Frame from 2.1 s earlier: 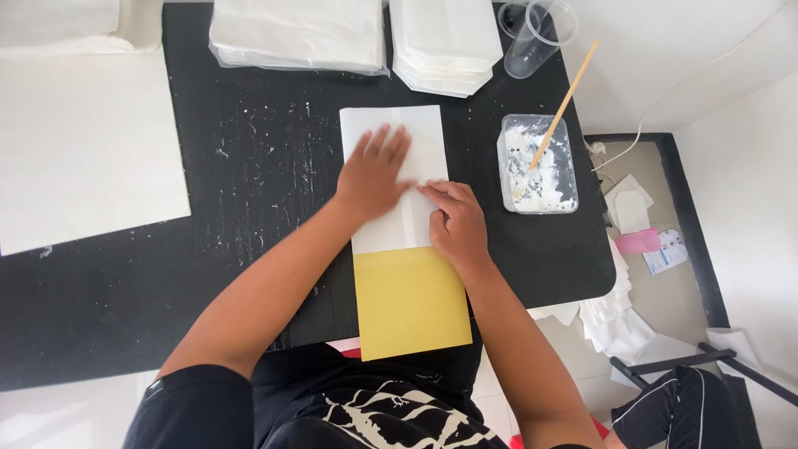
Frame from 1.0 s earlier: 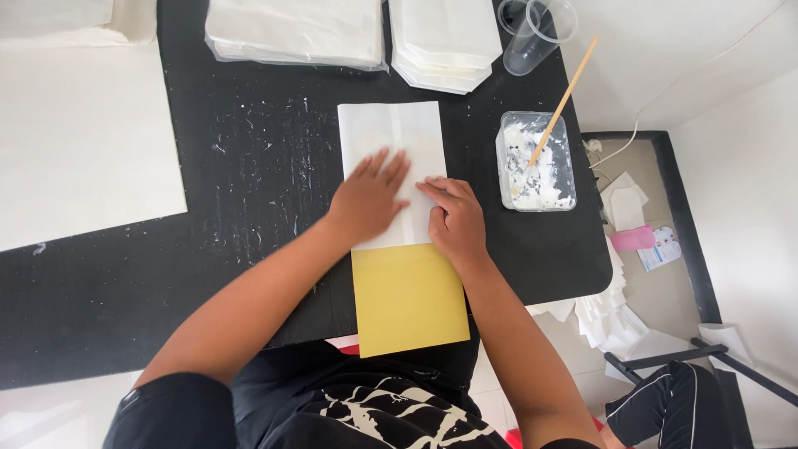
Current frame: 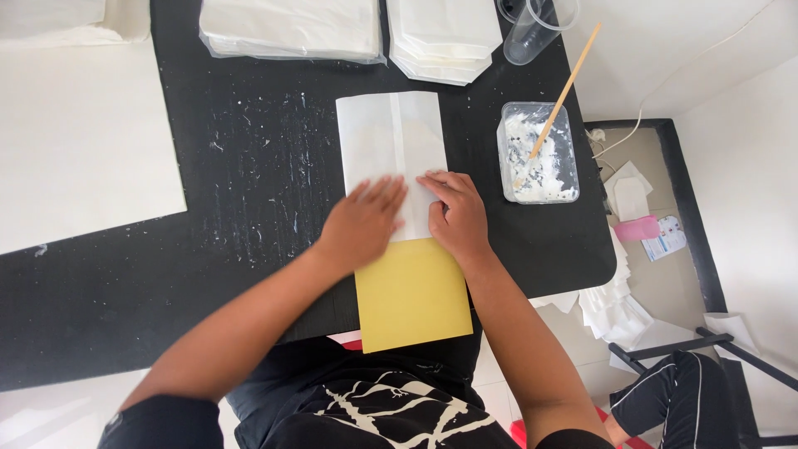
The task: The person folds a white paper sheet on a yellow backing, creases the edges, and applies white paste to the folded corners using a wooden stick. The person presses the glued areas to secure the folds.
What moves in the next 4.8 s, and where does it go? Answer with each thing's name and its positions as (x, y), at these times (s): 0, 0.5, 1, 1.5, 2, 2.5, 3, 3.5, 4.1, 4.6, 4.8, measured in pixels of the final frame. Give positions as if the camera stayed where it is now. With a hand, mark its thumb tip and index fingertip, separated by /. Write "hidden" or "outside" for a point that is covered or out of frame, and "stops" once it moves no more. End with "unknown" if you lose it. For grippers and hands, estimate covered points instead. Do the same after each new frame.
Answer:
white paper sheet folded into a bag: (395, 168) (395, 171) (385, 163) (374, 154) stops
left hand: (404, 221)/(406, 192) (409, 160)/(401, 124) (389, 307)/(395, 254) (396, 243)/(396, 202) (395, 139)/(376, 93) (389, 249)/(384, 226) (355, 151)/(334, 124) (351, 146)/(331, 125) stops
right hand: (440, 201)/(419, 180) (439, 203)/(419, 182) (424, 197)/(407, 179) (420, 152)/(405, 143) (423, 149)/(405, 142) (423, 148)/(409, 138) (410, 144)/(413, 127) (404, 130)/(412, 118) stops

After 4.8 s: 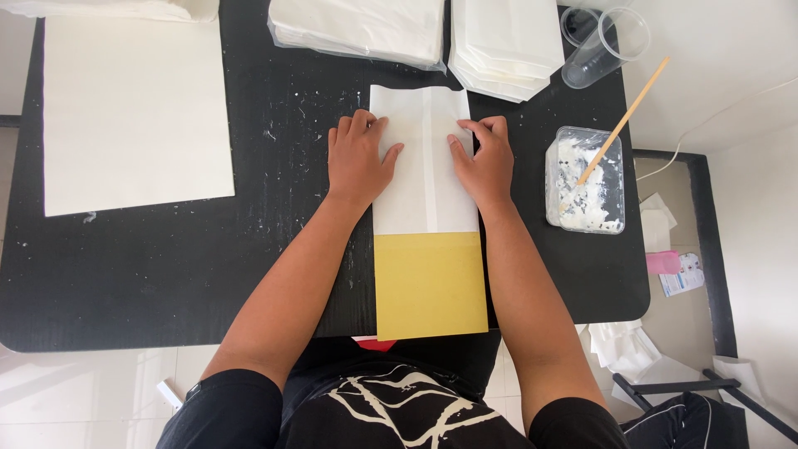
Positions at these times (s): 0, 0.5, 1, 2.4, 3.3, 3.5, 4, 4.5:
left hand: (398, 145)/(383, 125) (399, 147)/(383, 125) (440, 196)/(435, 156) (435, 140)/(424, 105) (440, 126)/(430, 89) (443, 187)/(441, 145) (429, 193)/(430, 157) (435, 206)/(439, 165)

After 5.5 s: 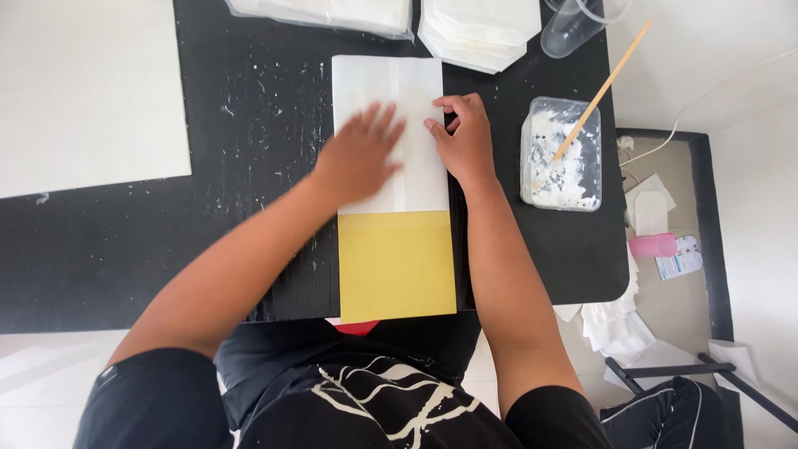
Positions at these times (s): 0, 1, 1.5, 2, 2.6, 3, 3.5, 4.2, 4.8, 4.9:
left hand: (400, 166)/(403, 124) (379, 131)/(355, 97) (381, 129)/(353, 93) (382, 128)/(353, 95) (367, 116)/(357, 92) (373, 112)/(373, 90) (378, 124)/(389, 105) (392, 152)/(399, 135) (402, 159)/(408, 144) (402, 165)/(411, 151)
right hand: (431, 121)/(436, 105) (418, 114)/(429, 98) (425, 115)/(428, 100) (421, 114)/(427, 98) (417, 110)/(430, 97) (415, 110)/(418, 96) (417, 120)/(402, 110) (414, 113)/(405, 96) (410, 114)/(408, 94) (406, 117)/(408, 94)

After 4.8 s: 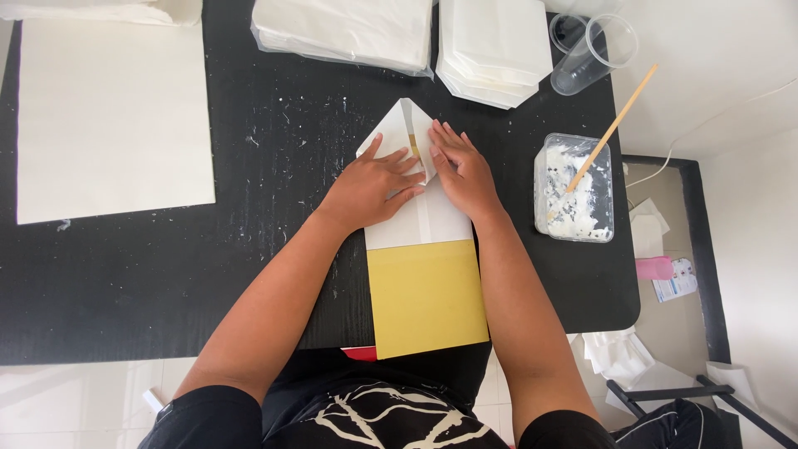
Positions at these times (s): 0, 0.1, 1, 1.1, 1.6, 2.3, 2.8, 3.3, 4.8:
left hand: (423, 191)/(427, 176) (421, 196)/(430, 183) (404, 185)/(410, 159) (411, 199)/(412, 161) (413, 234)/(415, 193) (417, 192)/(415, 160) (401, 186)/(403, 175) (424, 166)/(425, 128) (429, 202)/(429, 115)
right hand: (431, 148)/(427, 128) (426, 151)/(427, 129) (408, 175)/(425, 130) (413, 170)/(425, 130) (410, 171)/(424, 130) (421, 164)/(427, 128) (407, 184)/(425, 130) (406, 191)/(424, 130) (418, 170)/(430, 129)

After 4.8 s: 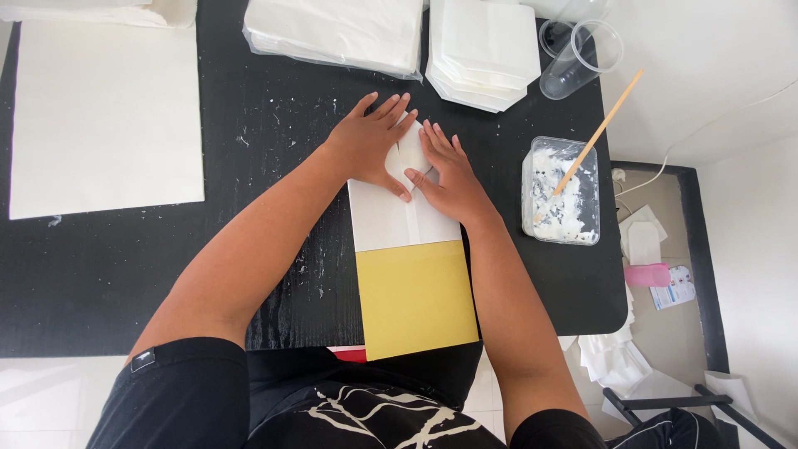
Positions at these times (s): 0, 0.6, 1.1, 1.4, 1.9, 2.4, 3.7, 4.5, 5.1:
left hand: (416, 203)/(418, 118) (416, 199)/(420, 117) (416, 202)/(421, 117) (419, 198)/(420, 115) (421, 198)/(421, 114) (418, 202)/(421, 112) (416, 204)/(420, 115) (402, 229)/(393, 188) (397, 189)/(406, 160)
right hand: (405, 170)/(418, 131) (402, 179)/(418, 131) (420, 157)/(440, 121) (419, 159)/(444, 124) (413, 170)/(443, 126) (442, 149)/(459, 117) (421, 158)/(443, 116) (395, 189)/(414, 135) (392, 196)/(415, 136)

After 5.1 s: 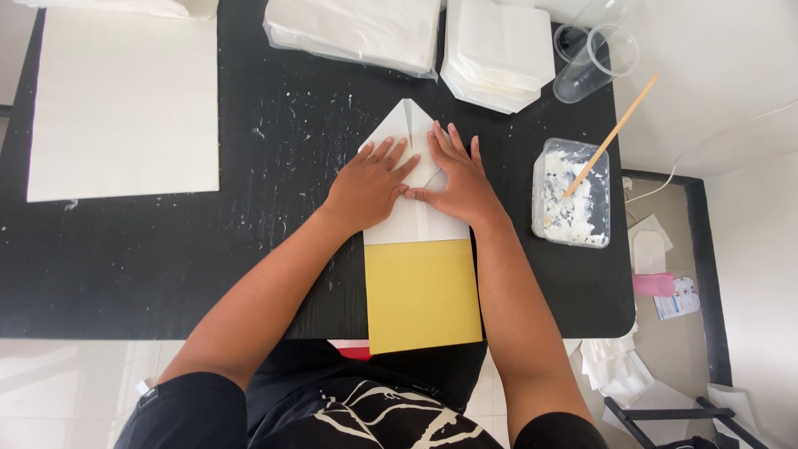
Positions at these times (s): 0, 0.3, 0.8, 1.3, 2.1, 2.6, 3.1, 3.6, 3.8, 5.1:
white paper sheet folded into a bag: (413, 176) (414, 176) (413, 175) (425, 190) (427, 188) (428, 190) (430, 193) (430, 198) (432, 201) (423, 202)
yellow backing card: (421, 296) (421, 296) (421, 295) (423, 311) stops
left hand: (408, 186)/(418, 158) (407, 198)/(424, 179) (416, 220)/(426, 194) (426, 233)/(435, 209) (424, 224)/(422, 219) (444, 176)/(448, 136) (440, 182)/(452, 143) (427, 219)/(447, 194) (429, 218)/(443, 194) (421, 216)/(435, 190)
right hand: (403, 193)/(427, 134) (405, 194)/(430, 132) (431, 153)/(445, 123) (409, 163)/(400, 143) (427, 194)/(447, 143) (416, 206)/(447, 138) (421, 207)/(473, 139) (422, 211)/(470, 139) (438, 164)/(439, 136) (339, 419)/(336, 394)

